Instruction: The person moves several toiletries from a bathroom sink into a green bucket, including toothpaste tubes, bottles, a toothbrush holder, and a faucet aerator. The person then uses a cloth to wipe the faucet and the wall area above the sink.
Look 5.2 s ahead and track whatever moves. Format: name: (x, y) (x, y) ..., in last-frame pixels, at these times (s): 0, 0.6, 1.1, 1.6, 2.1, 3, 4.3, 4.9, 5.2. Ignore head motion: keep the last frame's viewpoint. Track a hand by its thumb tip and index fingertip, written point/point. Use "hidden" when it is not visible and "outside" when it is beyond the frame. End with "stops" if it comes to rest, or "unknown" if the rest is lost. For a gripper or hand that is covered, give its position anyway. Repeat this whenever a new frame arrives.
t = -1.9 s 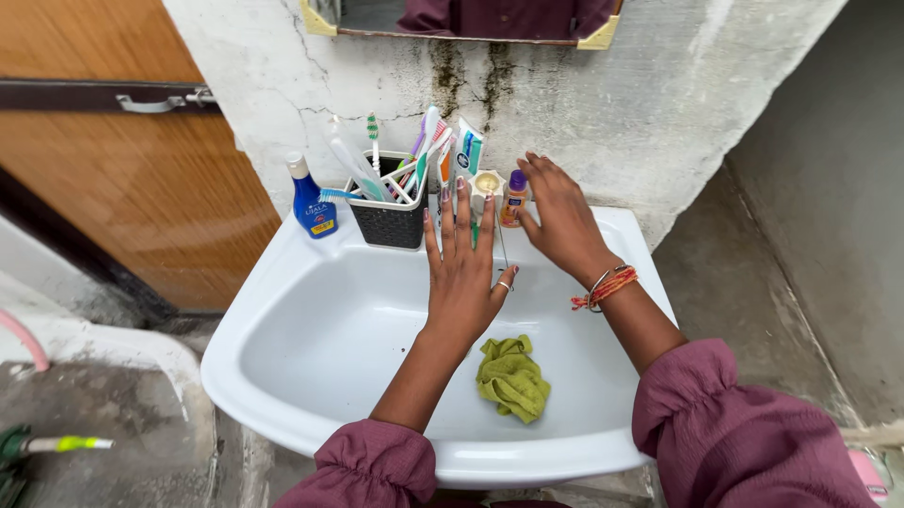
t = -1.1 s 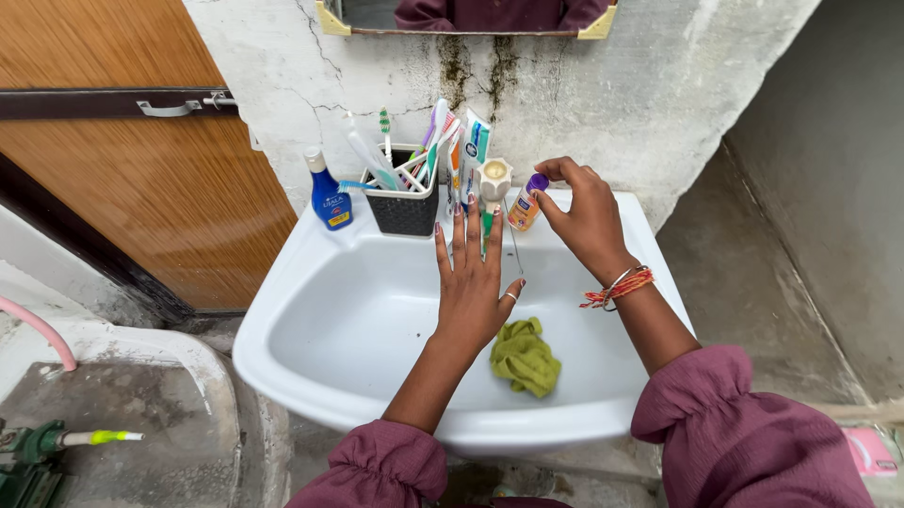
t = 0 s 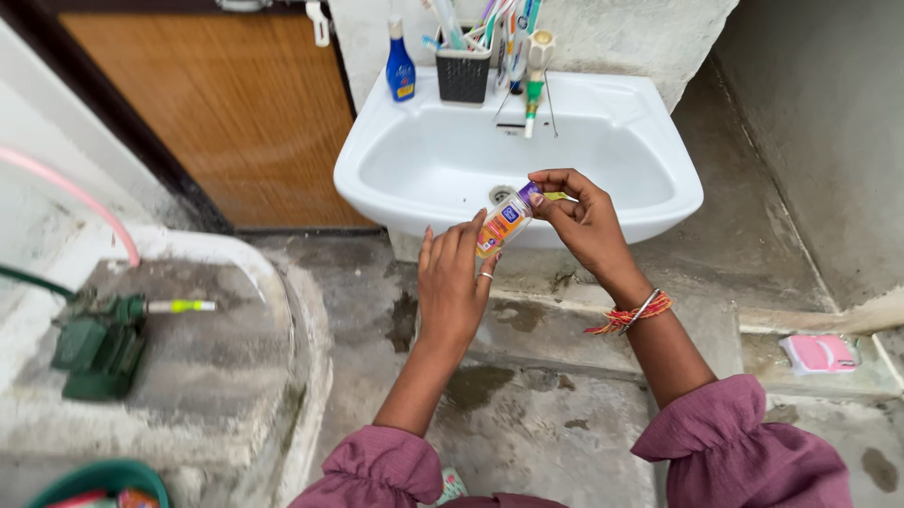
small orange face wash bottle with purple cap: (506, 220) (465, 336) (271, 456) outside outside (139, 492) outside outside hidden
left hand: (496, 256)/(480, 212) (461, 380)/(433, 336) (281, 501)/(231, 469) outside outside outside (245, 466)/(170, 412) (492, 334)/(454, 265) (509, 269)/(481, 209)
right hand: (535, 201)/(532, 178) (486, 330)/(485, 281) (297, 422)/(286, 383) outside (105, 504)/(99, 489) (159, 493)/(144, 474) (266, 432)/(268, 363) (524, 311)/(546, 247) (541, 264)/(560, 206)

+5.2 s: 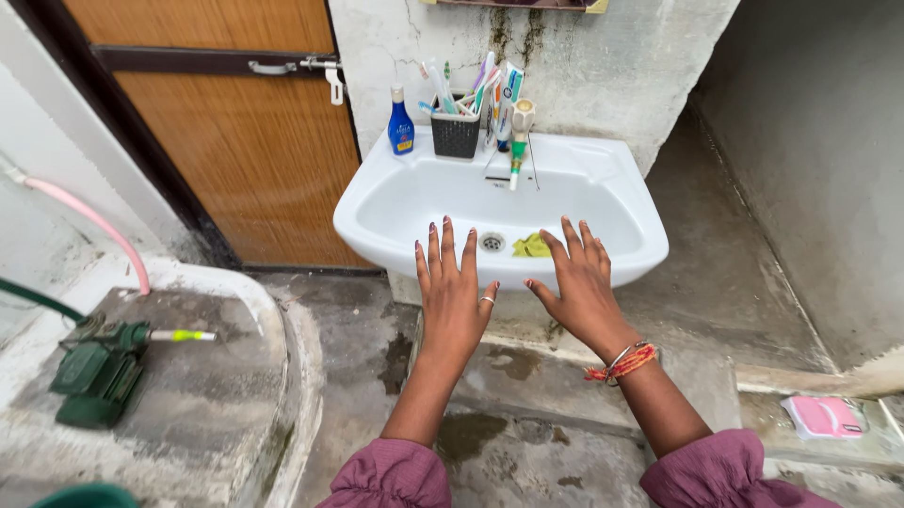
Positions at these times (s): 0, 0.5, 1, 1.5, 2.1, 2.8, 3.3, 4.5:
white and teal toothpaste tube with blue cap: (508, 102) (508, 102) (508, 102) (504, 98) (527, 51) (513, 121) (490, 161) (247, 373)
left hand: (496, 287)/(470, 231) (476, 201)/(463, 155) (473, 163)/(456, 114) (481, 147)/(465, 95) (490, 146)/(474, 94) (477, 162)/(461, 123) (449, 195)/(442, 165) (201, 456)/(161, 433)
right hand: (526, 284)/(542, 232) (495, 176)/(508, 144) (500, 96)/(509, 85) (502, 81)/(514, 82) (536, 30)/(548, 32) (531, 94)/(534, 102) (518, 139)/(516, 142) (304, 318)/(293, 330)

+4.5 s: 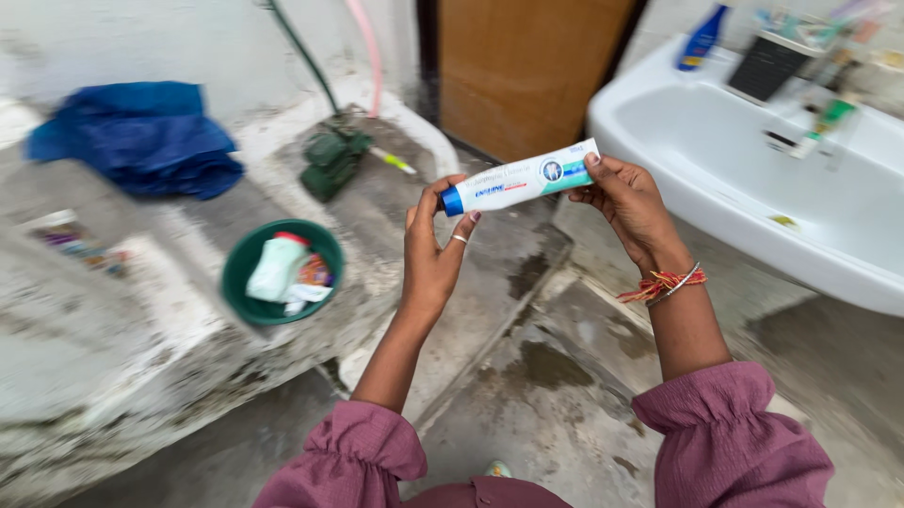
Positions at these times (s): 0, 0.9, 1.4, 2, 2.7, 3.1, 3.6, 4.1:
white and teal toothpaste tube with blue cap: (520, 179) (243, 268) (310, 255) (352, 263) (331, 282) stops
left hand: (477, 215)/(461, 183) (220, 283)/(152, 267) (335, 268)/(300, 262) (320, 262)/(303, 258) (296, 256)/(284, 241) (328, 230)/(312, 201) (444, 269)/(438, 208) (625, 360)/(624, 282)
right hand: (592, 154)/(565, 165) (292, 262)/(294, 260) (340, 269)/(340, 269) (372, 265)/(374, 265) (354, 246)/(353, 234) (374, 213)/(385, 189) (472, 279)/(543, 220) (663, 373)/(797, 327)

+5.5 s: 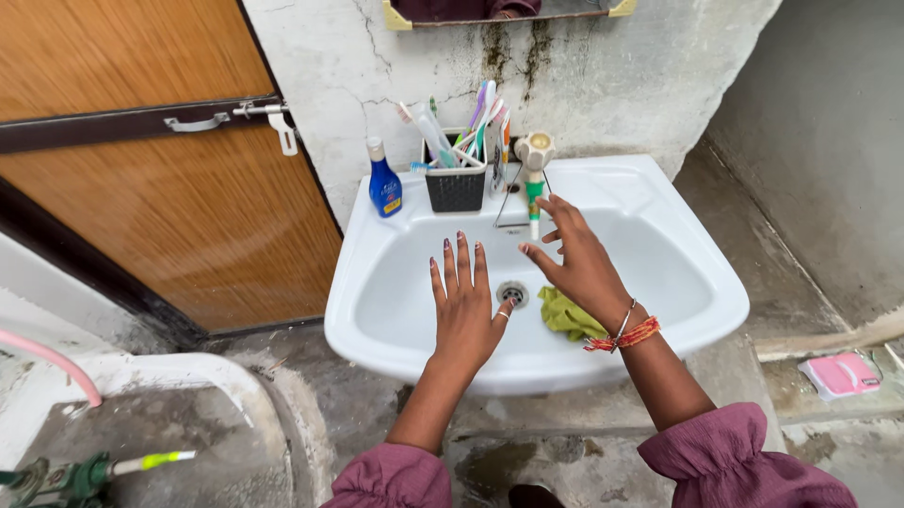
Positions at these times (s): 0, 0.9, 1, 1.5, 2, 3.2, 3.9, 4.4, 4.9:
white Dant Kanti toothpaste tube: (501, 152) (514, 139) (517, 136) (525, 162) (530, 262) outside outside outside outside
left hand: (510, 307)/(475, 247) (536, 215)/(501, 160) (538, 216)/(501, 161) (533, 239)/(493, 180) (522, 304)/(497, 248) outside outside outside outside
right hand: (521, 251)/(538, 196) (510, 149)/(510, 120) (510, 147)/(512, 116) (527, 154)/(539, 124) (553, 229)/(556, 196) outside outside outside outside

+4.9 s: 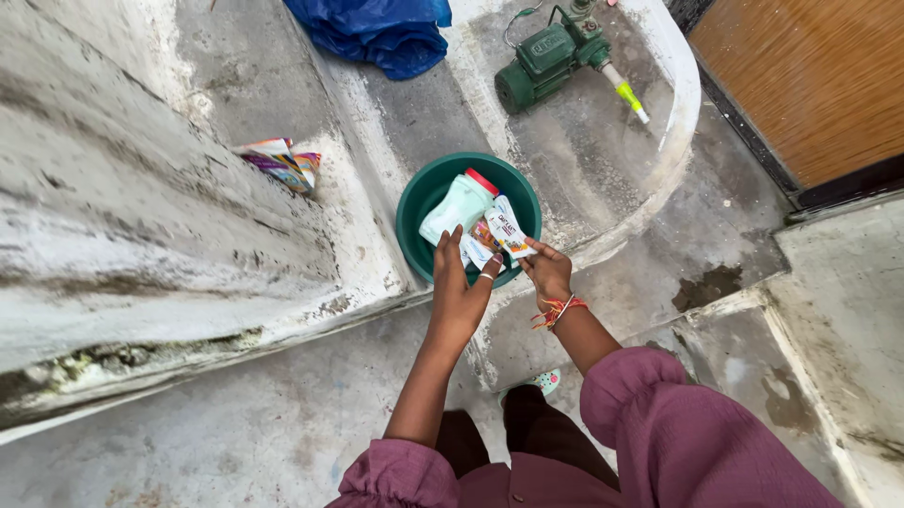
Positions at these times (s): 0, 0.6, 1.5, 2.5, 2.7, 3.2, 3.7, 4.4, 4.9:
white Dant Kanti toothpaste tube: (506, 227) (487, 258) stops
left hand: (497, 261)/(457, 225) (494, 245)/(476, 192) (716, 476)/(771, 392) outside outside outside outside outside outside
right hand: (529, 252)/(524, 240) (523, 232)/(521, 232) (755, 491)/(890, 480) outside outside outside outside outside outside

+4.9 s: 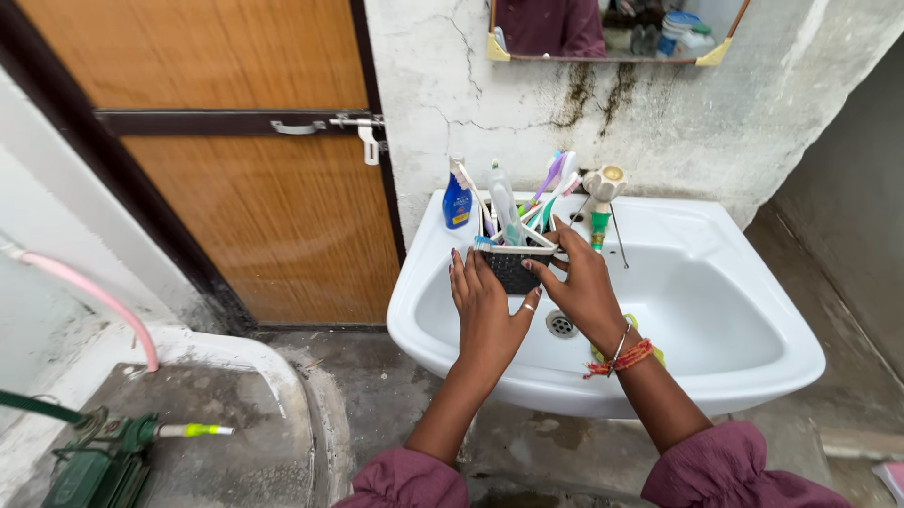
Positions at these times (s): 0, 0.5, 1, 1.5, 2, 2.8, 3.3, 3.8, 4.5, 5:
black holder with toothbrushes: (516, 258) (515, 342) (467, 507) outside outside outside outside outside outside outside
left hand: (537, 293)/(475, 253) (549, 385)/(470, 346) outside outside outside outside outside outside outside outside
right hand: (526, 264)/(551, 214) (535, 351)/(551, 280) outside/(491, 472) outside outside outside outside outside outside outside

